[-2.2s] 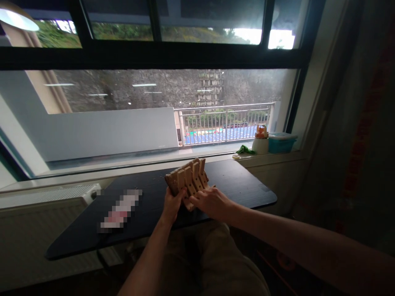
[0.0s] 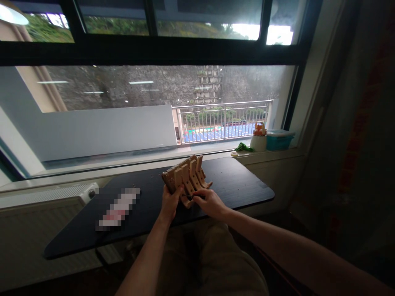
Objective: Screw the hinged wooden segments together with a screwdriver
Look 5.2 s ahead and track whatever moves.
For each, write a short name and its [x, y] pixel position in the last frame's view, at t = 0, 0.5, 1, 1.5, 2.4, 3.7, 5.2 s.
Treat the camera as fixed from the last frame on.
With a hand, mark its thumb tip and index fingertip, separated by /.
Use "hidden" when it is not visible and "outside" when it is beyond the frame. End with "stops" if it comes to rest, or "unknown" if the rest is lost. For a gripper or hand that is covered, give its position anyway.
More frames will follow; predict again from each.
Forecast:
right hand: [194, 197]/[192, 195] [192, 199]/[187, 199] [195, 195]/[193, 193] [195, 199]/[191, 198] [194, 201]/[189, 200] [196, 198]/[194, 193] [198, 195]/[200, 206]

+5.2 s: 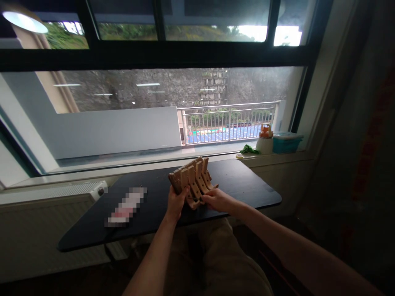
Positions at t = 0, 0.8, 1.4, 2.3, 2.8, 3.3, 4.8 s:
wooden segmented assembly: [193, 181] [183, 176] [186, 176] [188, 189] stops
black-handled screwdriver: [204, 199] [191, 198] [196, 195] [214, 181] [217, 176] [217, 180] [194, 169]
left hand: [189, 185]/[181, 181] [176, 185]/[173, 182] [178, 190]/[178, 185] [167, 183]/[167, 182] [142, 171]/[141, 171] [155, 170]/[152, 172] [172, 180]/[176, 179]
right hand: [203, 196]/[205, 207] [189, 201]/[187, 190] [192, 196]/[191, 188] [209, 182]/[207, 184] [210, 178]/[211, 179] [211, 183]/[211, 183] [193, 177]/[192, 177]

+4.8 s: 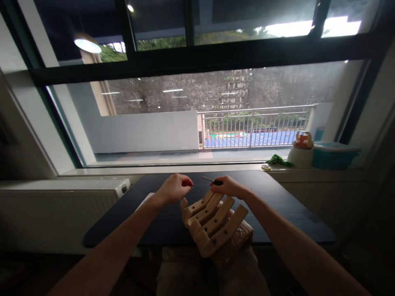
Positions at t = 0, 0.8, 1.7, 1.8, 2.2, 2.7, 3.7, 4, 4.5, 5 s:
wooden segmented assembly: [217, 229] [215, 229] [199, 204] stops
black-handled screwdriver: [214, 181] [249, 204] [216, 205] [219, 204] [227, 208] [222, 208] [221, 207] [224, 211] [183, 207] [225, 186]
left hand: [190, 192]/[195, 191] [190, 195]/[195, 196] [189, 209]/[194, 214] [193, 210]/[197, 216] [179, 203]/[184, 202] [196, 210]/[198, 216] [197, 207]/[200, 212] [177, 207]/[182, 207] [178, 229]/[188, 220] [174, 205]/[176, 204]
right hand: [213, 190]/[212, 189] [241, 206]/[238, 209] [214, 210]/[212, 205] [217, 209]/[215, 202] [222, 209]/[221, 205] [217, 209]/[215, 202] [218, 210]/[216, 201] [217, 210]/[212, 203] [182, 217]/[184, 210] [216, 193]/[214, 189]

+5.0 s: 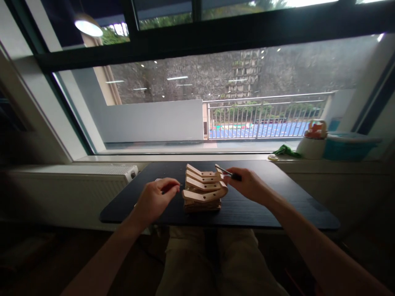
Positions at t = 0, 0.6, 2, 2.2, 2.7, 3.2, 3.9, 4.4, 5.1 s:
black-handled screwdriver: [230, 173] [226, 187] [222, 192] [222, 190] [229, 197] [229, 201] [230, 202] [234, 203] [216, 182]
left hand: [181, 188]/[183, 188] [203, 196]/[203, 202] [188, 177]/[190, 174] [203, 187]/[206, 189] [204, 193]/[203, 198] [206, 192]/[206, 198] [204, 193]/[206, 198] [203, 193]/[205, 198] [204, 191]/[208, 187]
right hand: [222, 179]/[220, 176] [225, 190]/[220, 185] [220, 193]/[221, 186] [220, 193]/[220, 187] [225, 198]/[225, 188] [226, 201]/[225, 192] [227, 202]/[225, 194] [233, 207]/[227, 200] [217, 185]/[212, 186]

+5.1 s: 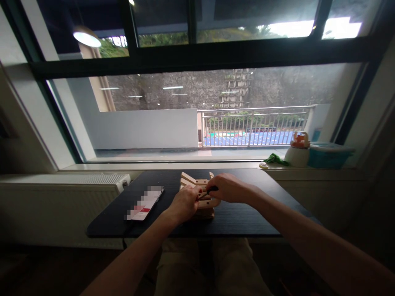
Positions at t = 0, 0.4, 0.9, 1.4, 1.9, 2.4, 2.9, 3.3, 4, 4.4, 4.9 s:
black-handled screwdriver: [210, 190] [206, 190] [201, 184] [196, 184] [197, 186] [197, 183] stops
left hand: [199, 200]/[203, 196] [197, 199]/[204, 194] [198, 199]/[200, 189] [193, 198]/[198, 185] stops
right hand: [212, 193]/[206, 194] [209, 191]/[204, 195] [204, 188]/[199, 189] [200, 191]/[199, 187] [200, 192]/[197, 185] [196, 185]/[197, 185] [193, 187]/[196, 186] [198, 181]/[193, 179] [197, 180]/[194, 180] [191, 179]/[195, 179] [192, 181]/[200, 182]

